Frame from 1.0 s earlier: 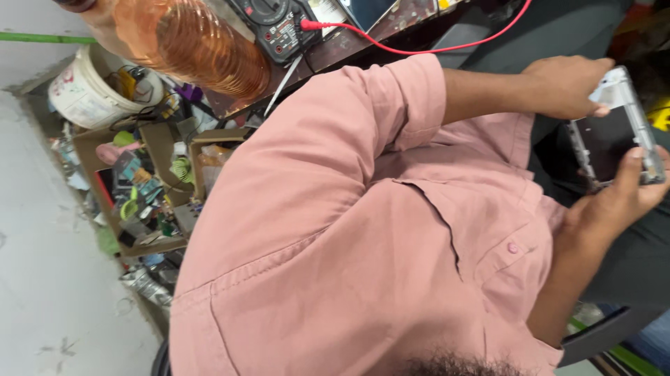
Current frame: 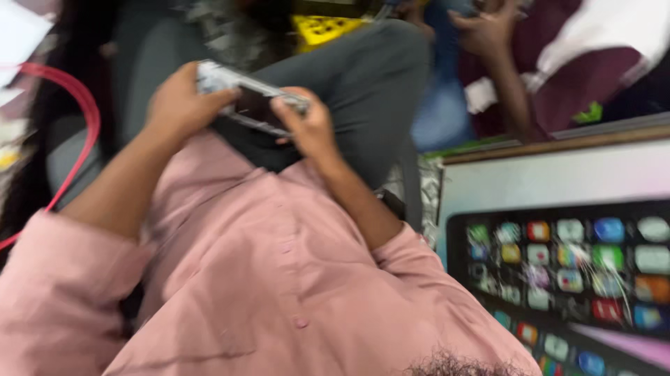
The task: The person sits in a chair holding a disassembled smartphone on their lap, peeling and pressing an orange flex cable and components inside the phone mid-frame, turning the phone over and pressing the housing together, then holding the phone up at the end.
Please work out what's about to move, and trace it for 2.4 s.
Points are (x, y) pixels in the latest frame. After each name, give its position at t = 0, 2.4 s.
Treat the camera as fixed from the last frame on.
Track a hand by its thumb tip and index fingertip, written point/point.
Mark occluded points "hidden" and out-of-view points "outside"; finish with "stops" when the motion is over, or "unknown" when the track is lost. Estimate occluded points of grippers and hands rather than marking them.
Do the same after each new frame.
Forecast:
disassembled smartphone frame with orange flex cable: (251, 100) (275, 113)
left hand: (240, 92)/(213, 77) (252, 110)/(226, 91)
right hand: (270, 87)/(274, 75) (305, 110)/(319, 111)

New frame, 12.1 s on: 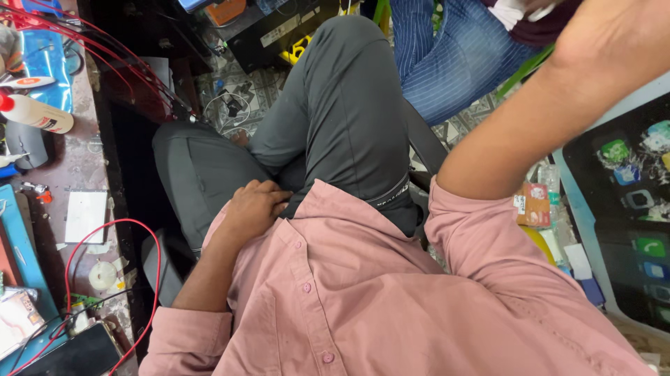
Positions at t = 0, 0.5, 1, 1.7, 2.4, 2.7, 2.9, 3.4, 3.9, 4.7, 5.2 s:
disassembled smartphone frame with orange flex cable: hidden hidden outside (320, 232) (355, 240) (360, 217) (370, 218) (329, 222) (312, 228) (296, 238) (305, 242)
left hand: (286, 205)/(289, 195) (290, 197)/(290, 191) (294, 191)/(283, 189) (289, 194)/(284, 190) (289, 200)/(285, 197) stops

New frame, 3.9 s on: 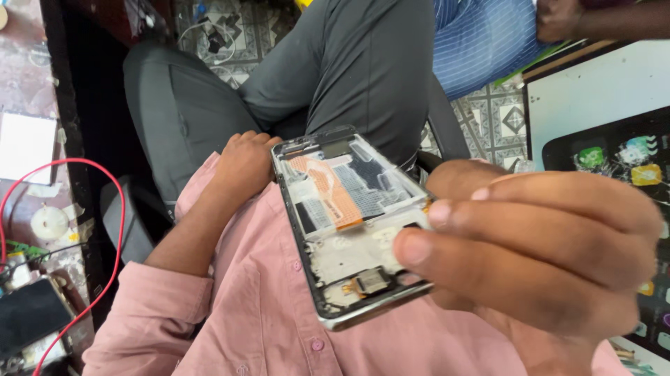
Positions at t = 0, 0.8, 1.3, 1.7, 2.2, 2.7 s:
disassembled smartphone frame with orange flex cable: (354, 219) (338, 231) (342, 234) (388, 255) (361, 256) (381, 242)
right hand: (427, 186)/(408, 245) (459, 309)/(392, 241) (399, 232)/(399, 249) (449, 218)/(439, 264) (441, 200)/(426, 277) (448, 172)/(424, 236)

